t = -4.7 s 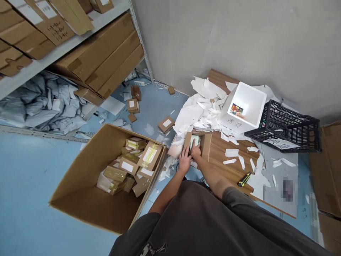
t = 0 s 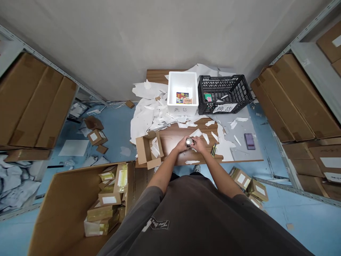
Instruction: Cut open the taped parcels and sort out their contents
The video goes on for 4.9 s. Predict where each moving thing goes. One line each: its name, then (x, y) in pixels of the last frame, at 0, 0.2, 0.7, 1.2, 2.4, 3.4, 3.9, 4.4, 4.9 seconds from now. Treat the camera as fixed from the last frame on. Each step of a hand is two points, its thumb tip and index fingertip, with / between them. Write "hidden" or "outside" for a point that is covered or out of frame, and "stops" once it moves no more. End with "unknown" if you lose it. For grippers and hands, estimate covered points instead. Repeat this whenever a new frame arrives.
pink bottle with silver lid: (189, 142) (189, 141) (192, 138) (196, 133) (186, 123) (196, 128) (197, 129) (196, 131) (196, 134)
right hand: (190, 145)/(190, 139) (189, 146)/(189, 141) (192, 143)/(193, 136) (195, 132)/(197, 125) (181, 137)/(191, 113) (192, 140)/(200, 118) (195, 143)/(201, 120) (196, 143)/(201, 121) (195, 145)/(199, 123)

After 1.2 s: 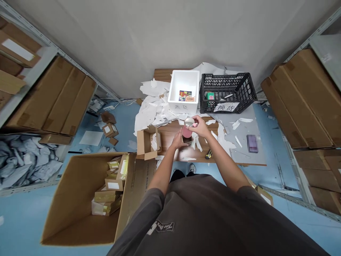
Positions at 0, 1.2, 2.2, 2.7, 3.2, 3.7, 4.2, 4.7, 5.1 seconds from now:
green and white product box: hidden (175, 141) hidden hidden hidden hidden hidden hidden (186, 142)
pink bottle with silver lid: (188, 129) (175, 118) (185, 123) (186, 124) (185, 126) (185, 129) (185, 131) (184, 136) (183, 133)
right hand: (186, 127)/(190, 121) (168, 130)/(182, 109) (180, 134)/(191, 113) (182, 137)/(191, 116) (182, 137)/(191, 117) (182, 139)/(189, 119) (182, 141)/(190, 122) (186, 145)/(189, 129) (190, 137)/(191, 136)

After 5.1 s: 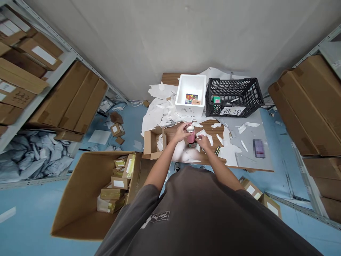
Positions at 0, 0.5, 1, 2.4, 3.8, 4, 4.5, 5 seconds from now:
green and white product box: (192, 143) (192, 141) (193, 142) (189, 143) (186, 135) (184, 127) (220, 105) (214, 96)
left hand: (193, 134)/(191, 124) (194, 142)/(195, 131) (192, 142)/(192, 136) (188, 147)/(187, 142) (187, 142)/(182, 131) (185, 134)/(178, 123) (221, 113)/(216, 103) (215, 97)/(209, 90)
right hand: (196, 139)/(197, 138) (196, 136)/(199, 140) (197, 136)/(200, 141) (190, 146)/(191, 141) (184, 139)/(186, 130) (183, 132)/(185, 123) (221, 111)/(225, 106) (223, 96)/(226, 91)

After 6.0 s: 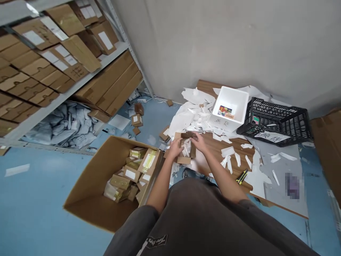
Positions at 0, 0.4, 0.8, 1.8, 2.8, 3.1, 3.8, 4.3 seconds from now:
small open cardboard box: (185, 147) (188, 150) (210, 146) outside hidden hidden hidden hidden
left hand: (184, 147)/(183, 139) (184, 162)/(183, 160) (203, 161)/(204, 160) outside (173, 192)/(169, 180) (134, 204)/(125, 194) (155, 174)/(144, 167) (158, 172)/(147, 164)
right hand: (190, 138)/(189, 132) (188, 166)/(189, 162) (212, 164)/(212, 163) outside (192, 186)/(191, 173) (149, 188)/(144, 176) (154, 164)/(146, 156) (160, 164)/(149, 157)

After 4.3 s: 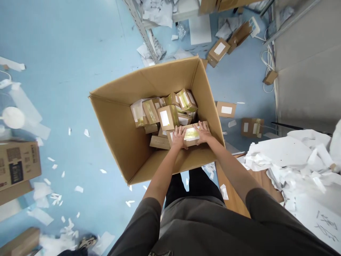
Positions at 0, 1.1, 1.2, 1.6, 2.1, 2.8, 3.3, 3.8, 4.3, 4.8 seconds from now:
yellow-taped parcel with white label: (191, 135) (168, 164) (174, 175) (238, 212) (255, 217) (258, 219) (270, 233) (267, 232) (268, 223) (275, 234)
left hand: (187, 150)/(186, 129) (154, 184)/(156, 165) (155, 195)/(161, 182) (213, 223)/(250, 227) (242, 221)/(266, 218) (237, 233)/(257, 222) (292, 247)/(304, 230) (255, 235)/(275, 224) (281, 233)/(291, 215) (279, 244)/(281, 232)
right hand: (197, 146)/(193, 125) (180, 180)/(171, 159) (185, 192)/(178, 176) (233, 230)/(260, 225) (244, 232)/(266, 224) (240, 237)/(259, 231) outside/(295, 250) (258, 253)/(273, 250) (283, 242)/(293, 240) (276, 254)/(278, 243)

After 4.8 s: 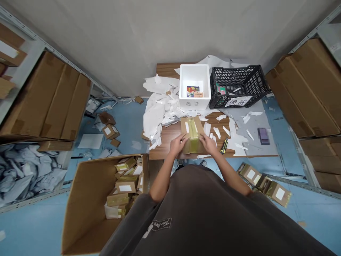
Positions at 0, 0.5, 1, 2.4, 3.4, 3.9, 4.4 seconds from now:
yellow and black utility knife: (224, 146) (224, 146) (224, 146) (224, 143) (189, 129) (188, 130) (199, 142)
left hand: (187, 139)/(186, 134) (188, 138)/(181, 126) (184, 134)/(178, 123) (192, 141)/(181, 126) stops
right hand: (200, 139)/(199, 133) (199, 139)/(200, 127) (196, 130)/(197, 120) (223, 146)/(226, 142) (189, 133)/(188, 125) (190, 140)/(187, 126) (202, 152)/(199, 146)

